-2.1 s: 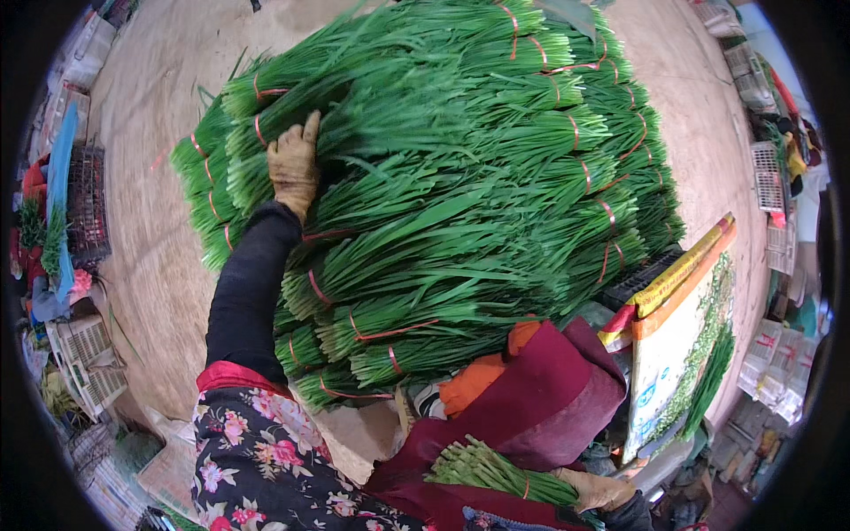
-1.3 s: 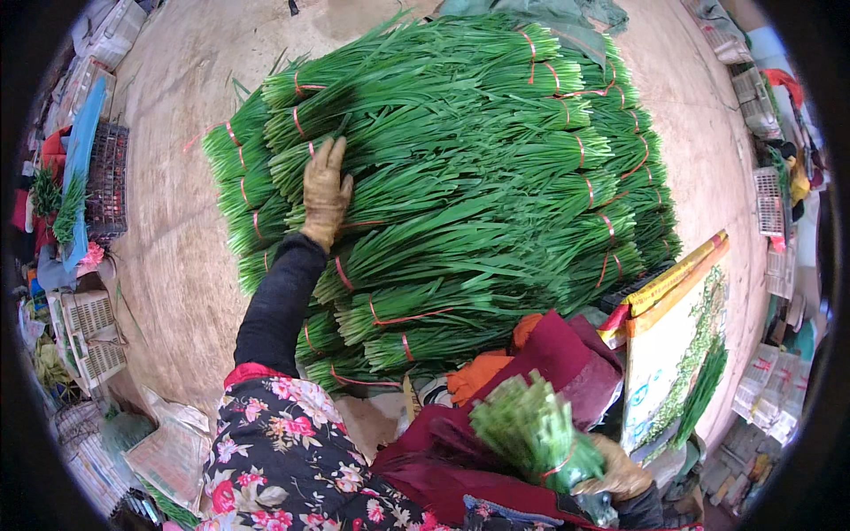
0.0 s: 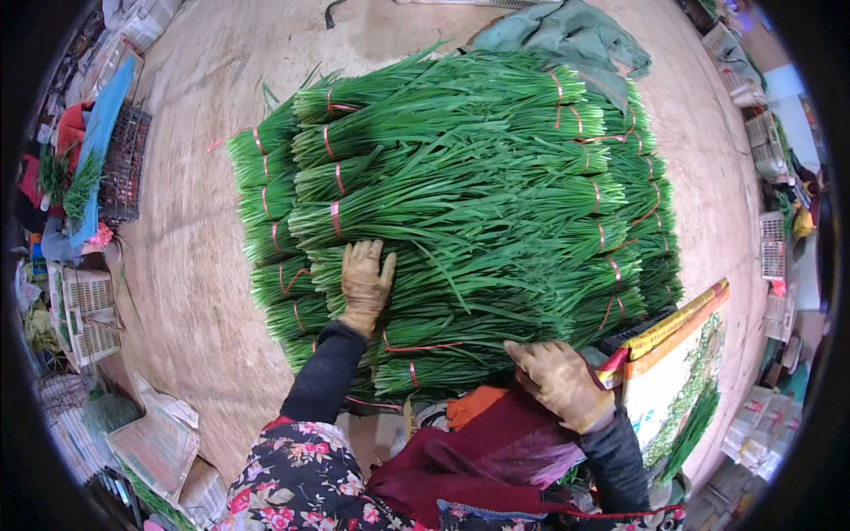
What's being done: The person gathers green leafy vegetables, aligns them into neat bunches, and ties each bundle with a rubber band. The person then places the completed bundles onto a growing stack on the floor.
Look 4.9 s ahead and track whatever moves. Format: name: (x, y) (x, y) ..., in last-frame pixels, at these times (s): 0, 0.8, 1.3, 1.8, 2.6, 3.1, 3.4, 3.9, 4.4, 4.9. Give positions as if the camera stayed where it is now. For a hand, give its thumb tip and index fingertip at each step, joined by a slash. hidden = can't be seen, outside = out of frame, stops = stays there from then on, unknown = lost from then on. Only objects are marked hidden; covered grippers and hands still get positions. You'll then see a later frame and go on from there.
left hand: (390, 257)/(380, 243) (301, 216)/(299, 213) (380, 199)/(366, 167) (397, 179)/(388, 151) (562, 514)/(562, 511) (574, 429)/(571, 422) (585, 409)/(582, 397) (586, 392)/(583, 383) (580, 395)/(578, 387) (575, 396)/(572, 389)
right hand: (521, 372)/(512, 345) (539, 416)/(542, 391) (536, 422)/(547, 391) (548, 417)/(560, 390) outside outside outside outside outside outside

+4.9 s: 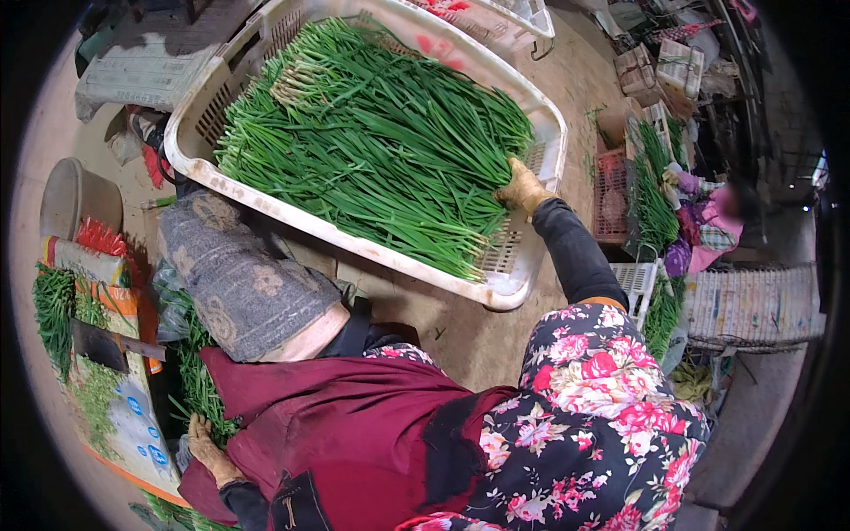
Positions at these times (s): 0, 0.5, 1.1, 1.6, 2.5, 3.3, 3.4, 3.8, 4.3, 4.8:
loose bunch of green chives: (441, 146) (437, 149) (434, 144) (442, 138) (167, 247) (191, 465) (176, 470) (146, 522) (148, 504) (207, 526)
left hand: (195, 423)/(193, 412) (196, 418)/(195, 409) (200, 416)/(196, 406) (202, 414)/(198, 402) (210, 413)/(180, 350) (166, 492)/(149, 467) (158, 491)/(141, 477) unknown
right hand: (496, 196)/(507, 160) (487, 208)/(497, 159) (491, 210)/(501, 150) (500, 196)/(504, 151) (245, 365)/(219, 310) (224, 449)/(178, 457) (227, 455)/(173, 454) (169, 488)/(105, 473) (141, 490)/(94, 473) (215, 517)/(174, 513)

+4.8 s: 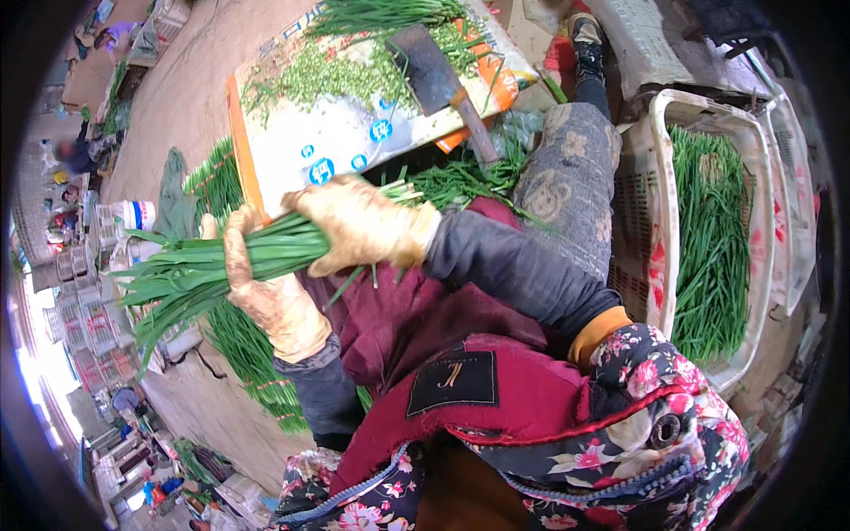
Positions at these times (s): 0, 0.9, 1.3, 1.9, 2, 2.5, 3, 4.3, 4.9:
loose bunch of green chives: (272, 250) (243, 282) (265, 271) (310, 275) (312, 269) (316, 274) (322, 279) (317, 274) (310, 265)
left hand: (268, 232)/(234, 215) (143, 311)/(141, 289) (181, 292)/(180, 278) (251, 253)/(255, 235) (255, 253)/(258, 242) (254, 269)/(258, 255) (265, 274)/(268, 260) (271, 281)/(280, 266) (288, 292)/(274, 279)
right hand: (323, 263)/(292, 208) (469, 139)/(462, 144) (415, 225)/(385, 177) (386, 235)/(393, 245) (404, 230)/(414, 246) (404, 215)/(357, 199) (468, 176)/(453, 178) (475, 181)/(461, 196) (371, 250)/(360, 207)

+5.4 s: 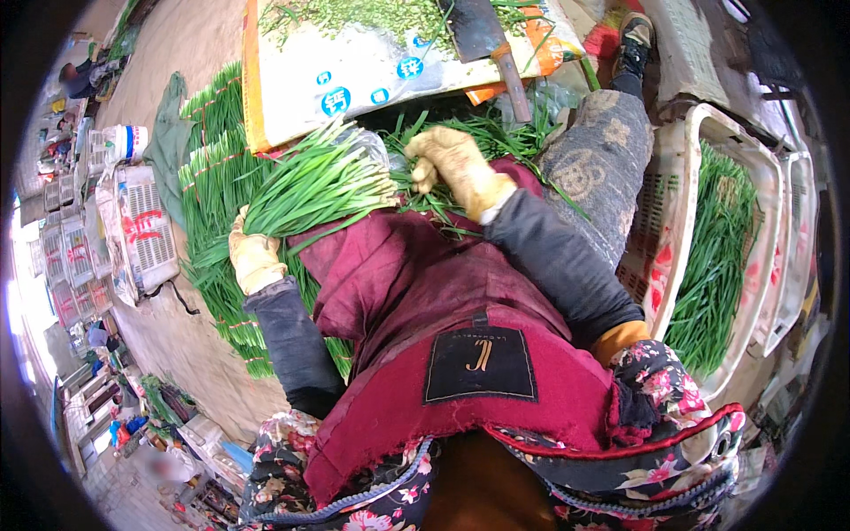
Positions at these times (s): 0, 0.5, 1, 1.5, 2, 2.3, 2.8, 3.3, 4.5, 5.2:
left hand: (249, 217)/(249, 200) (264, 233)/(255, 215) (277, 264)/(266, 249) (286, 250)/(263, 238) (285, 240)/(277, 231) (291, 241)/(273, 233) (292, 242)/(271, 229) (298, 238)/(281, 225) (290, 232)/(272, 226) (297, 235)/(278, 219)
right hand: (414, 150)/(408, 155) (385, 202)/(375, 188) (360, 208)/(339, 201) (402, 175)/(385, 168) (342, 215)/(348, 217) (461, 142)/(448, 136) (351, 232)/(351, 207) (445, 182)/(444, 170) (389, 217)/(390, 216) (385, 212)/(382, 210)

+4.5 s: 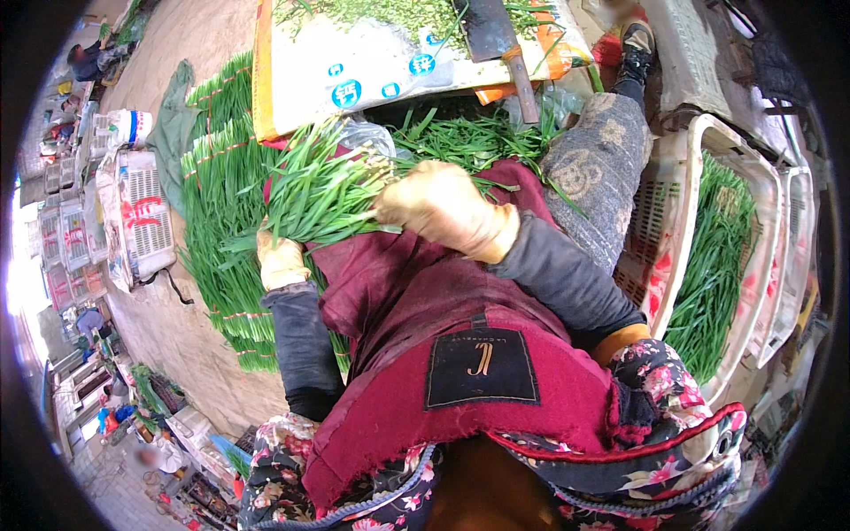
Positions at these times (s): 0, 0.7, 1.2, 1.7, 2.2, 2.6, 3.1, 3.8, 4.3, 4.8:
left hand: (292, 222)/(273, 214) (298, 225)/(280, 208) (298, 217)/(292, 206) (290, 221)/(285, 208) (292, 214)/(278, 207) (298, 215)/(281, 204) (269, 207)/(277, 195) (266, 217)/(274, 195) (266, 205)/(276, 195) (265, 206)/(277, 196)
right hand: (397, 207)/(398, 206) (392, 203)/(389, 201) (412, 161)/(415, 174) (416, 211)/(401, 192) (402, 213)/(403, 215) (425, 175)/(411, 170) (405, 192)/(399, 186) (384, 183)/(376, 153) (414, 152)/(401, 144) (390, 194)/(394, 189)

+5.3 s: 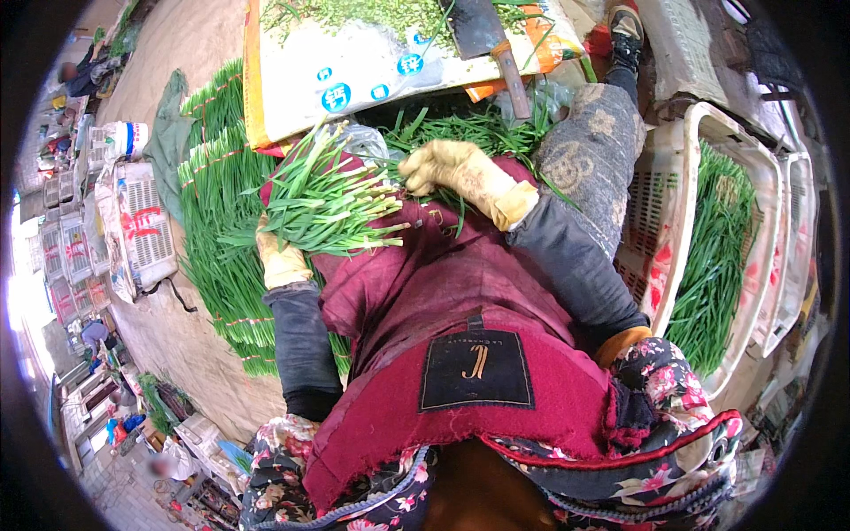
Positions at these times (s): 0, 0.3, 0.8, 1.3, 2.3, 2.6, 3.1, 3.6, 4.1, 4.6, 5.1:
right hand: (417, 170)/(406, 171) (390, 200)/(387, 192) (415, 162)/(409, 167) (388, 197)/(388, 190) (431, 139)/(417, 143) (367, 182)/(373, 172) (392, 162)/(382, 161) (386, 190)/(383, 180) (412, 155)/(397, 152) (376, 183)/(372, 176) (386, 182)/(376, 170)

